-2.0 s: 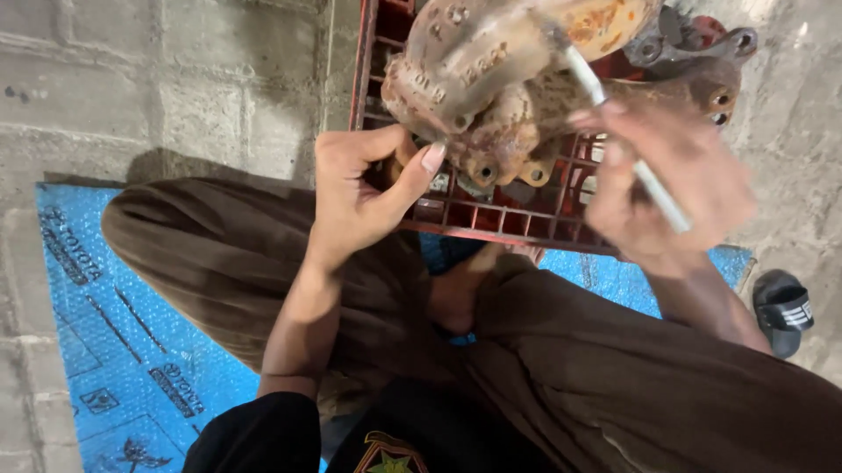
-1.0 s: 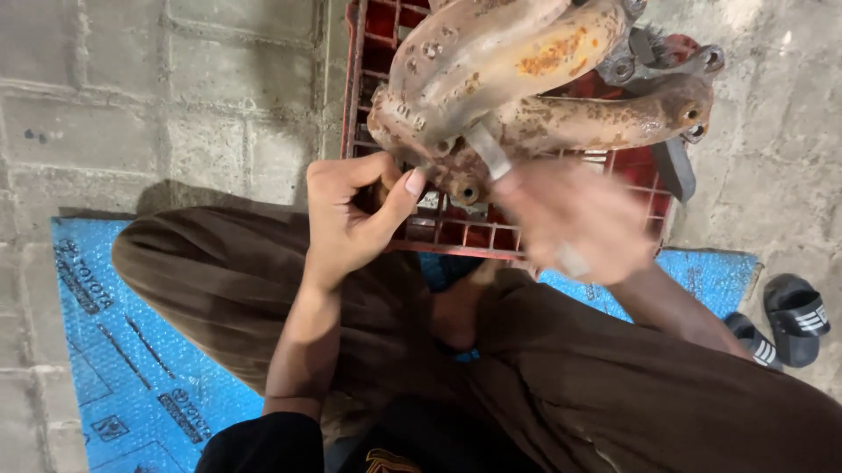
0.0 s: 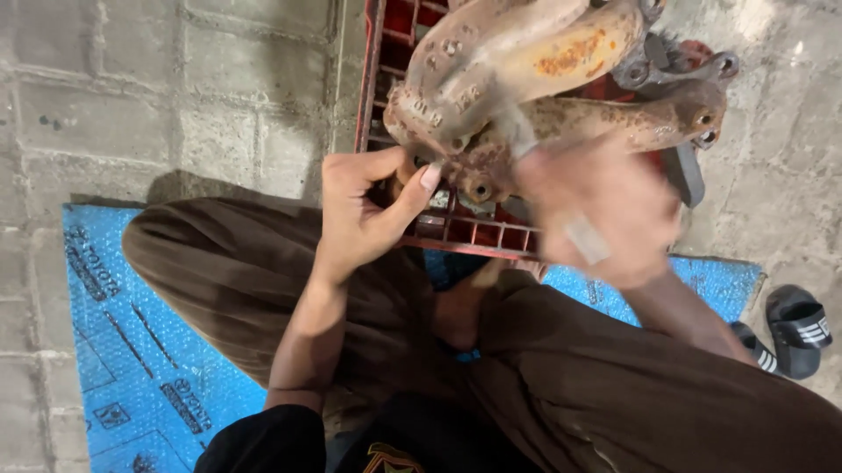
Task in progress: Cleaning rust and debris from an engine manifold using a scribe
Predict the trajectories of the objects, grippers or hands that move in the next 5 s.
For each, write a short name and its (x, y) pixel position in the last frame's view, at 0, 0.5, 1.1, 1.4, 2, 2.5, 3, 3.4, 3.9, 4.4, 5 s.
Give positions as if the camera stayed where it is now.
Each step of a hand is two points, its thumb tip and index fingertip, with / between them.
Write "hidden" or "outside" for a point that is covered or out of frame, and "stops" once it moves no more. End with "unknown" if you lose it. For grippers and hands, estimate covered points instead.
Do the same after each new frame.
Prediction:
thin metal scribe with brush tip: (542, 171) (586, 155) (620, 158) (646, 151) (652, 156) (598, 179) (606, 181) (660, 155) (635, 172) (615, 179) (640, 194)
rusty engine exhaust manifold: (529, 84) (526, 80) (534, 83) (535, 83) (539, 79) (543, 79) (543, 79) (542, 83) (546, 80) (542, 86) (539, 81)
right hand: (537, 165)/(539, 208) (577, 159)/(579, 144) (612, 175)/(609, 156) (635, 165)/(650, 152) (642, 160)/(647, 141) (595, 184)/(586, 181) (590, 193)/(586, 178) (646, 163)/(647, 143) (628, 176)/(649, 164) (604, 187)/(599, 175) (654, 213)/(651, 187)

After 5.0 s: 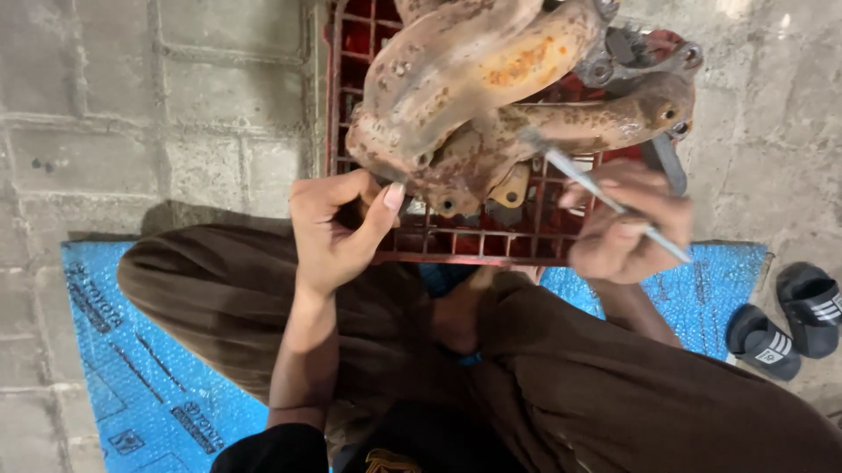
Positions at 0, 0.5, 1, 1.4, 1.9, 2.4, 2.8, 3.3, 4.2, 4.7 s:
thin metal scribe with brush tip: (608, 197) (536, 110) (414, 76) (411, 73) (418, 83) (426, 81) (422, 76) (427, 79) (413, 72) (453, 71)
rusty engine exhaust manifold: (495, 95) (472, 104) stops
left hand: (395, 191)/(380, 225) (361, 225)/(327, 253) (400, 256)/(385, 258) (404, 240)/(390, 246) (402, 238)/(391, 244) (405, 240)/(394, 247) (408, 241)/(391, 246) (406, 237)/(392, 246) stops
right hand: (623, 215)/(618, 190) (503, 131)/(507, 128) (377, 94)/(373, 97) (413, 40)/(408, 50) (411, 54)/(410, 65) (406, 106)/(400, 92) (399, 106)/(383, 93) (403, 103)/(399, 97) (399, 72)/(418, 83) (440, 96)/(420, 83)

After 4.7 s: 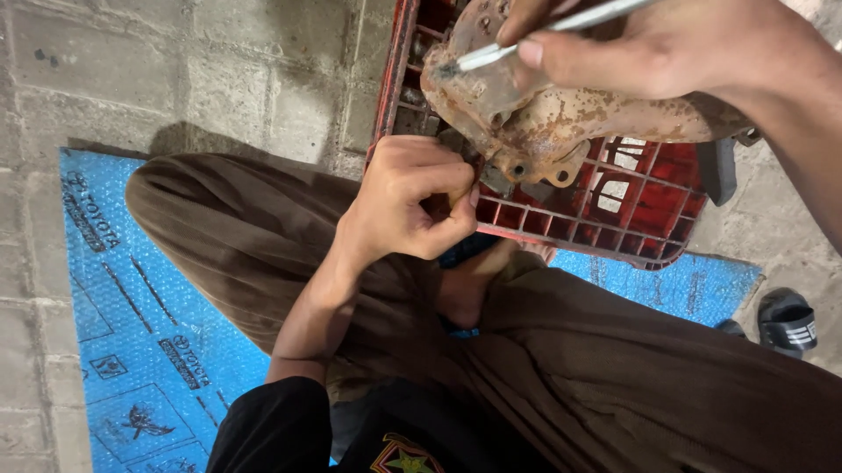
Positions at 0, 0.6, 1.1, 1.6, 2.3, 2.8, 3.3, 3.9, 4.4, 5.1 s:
thin metal scribe with brush tip: (553, 29) (579, 50) (619, 189) (579, 202) (614, 183) (607, 190) (600, 196) (609, 185) (607, 122) (578, 87)
rusty engine exhaust manifold: (574, 71) (573, 72) (586, 65) (586, 70) (586, 69) (588, 65) (594, 62) (585, 60) (578, 66) (567, 72)
left hand: (465, 201)/(445, 207) (463, 202)/(449, 206) (475, 181)/(453, 195) (473, 183)/(451, 198) (473, 182)/(453, 194) (471, 183)/(452, 196) (485, 164)/(434, 206) (467, 180)/(448, 193) (474, 161)/(440, 182) (472, 172)/(448, 168)
right hand: (531, 55)/(509, 36) (551, 82)/(537, 67) (587, 172)/(610, 165) (544, 194)/(560, 186) (589, 162)/(614, 166) (585, 163)/(605, 174) (571, 173)/(586, 174) (571, 153)/(590, 161) (555, 153)/(554, 146) (491, 134)/(502, 123)

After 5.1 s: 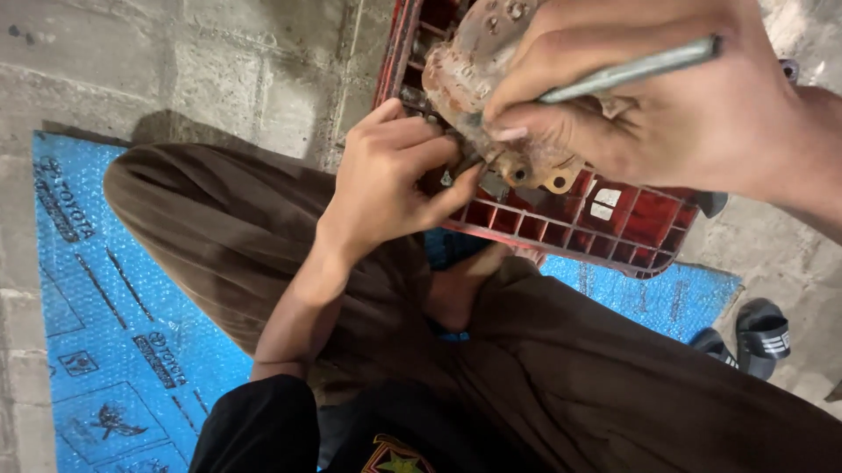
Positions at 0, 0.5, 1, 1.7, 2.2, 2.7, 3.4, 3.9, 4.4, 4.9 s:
thin metal scribe with brush tip: (592, 84) (625, 94) (613, 92) (553, 142) (531, 150) (532, 140) (579, 166) (631, 80) (587, 87) (595, 59)
right hand: (500, 130)/(512, 119) (517, 133)/(546, 147) (510, 129)/(548, 139) (512, 122)/(571, 129) (498, 138)/(547, 149) (501, 133)/(563, 137) (504, 196)/(550, 188) (526, 108)/(544, 128) (514, 88)/(555, 111) (522, 81)/(552, 101)

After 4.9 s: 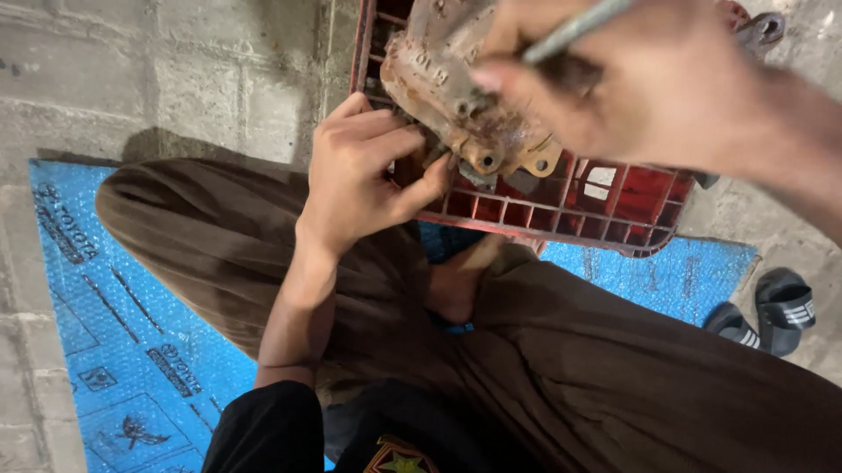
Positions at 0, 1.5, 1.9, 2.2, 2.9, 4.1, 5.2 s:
thin metal scribe with brush tip: (559, 39) (570, 64) (568, 61) (565, 47) (590, 49) (588, 68) (578, 66)
right hand: (488, 68)/(521, 86) (508, 106)/(530, 102) (513, 112)/(540, 119) (496, 91)/(524, 83) (508, 107)/(523, 103) (502, 116)/(531, 125) (508, 119)/(526, 132)

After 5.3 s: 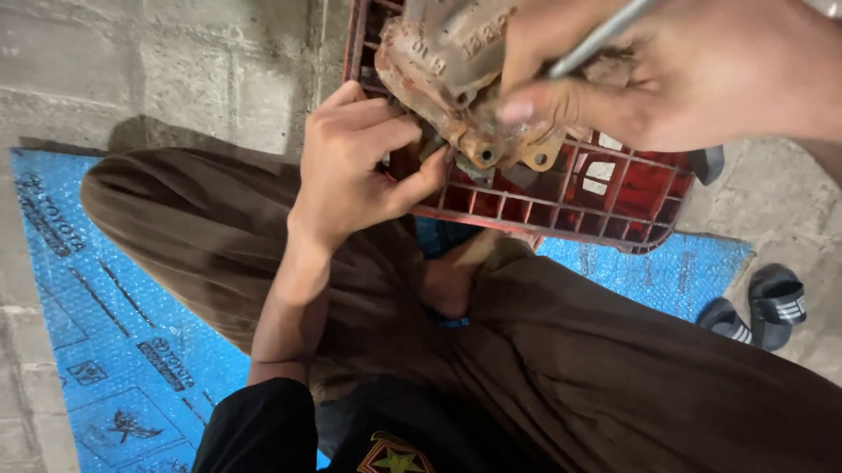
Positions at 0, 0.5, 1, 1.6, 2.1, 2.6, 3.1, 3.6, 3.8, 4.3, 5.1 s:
thin metal scribe with brush tip: (585, 50) (644, 45) (601, 69) (523, 40) outside outside (485, 5) (484, 35) (471, 23) outside outside
rusty engine exhaust manifold: (542, 46) (540, 46) (540, 35) (549, 29) (555, 15) (560, 21) (555, 28) stops
left hand: (441, 150)/(411, 156) (443, 148)/(409, 157) (440, 145)/(407, 151) (445, 151)/(415, 151) (448, 145)/(424, 138) (452, 147)/(425, 143) (450, 147)/(425, 146) (451, 149)/(429, 146) (451, 152)/(431, 145) (452, 148)/(427, 147) (451, 150)/(424, 149)
right hand: (525, 104)/(528, 111) (538, 44)/(532, 79) (465, 85)/(524, 110) (433, 38)/(456, 59) outside/(420, 10) outside/(455, 21) (397, 26)/(501, 26) (410, 49)/(492, 54) (393, 42)/(490, 55) (410, 4)/(490, 18) (438, 27)/(511, 46)

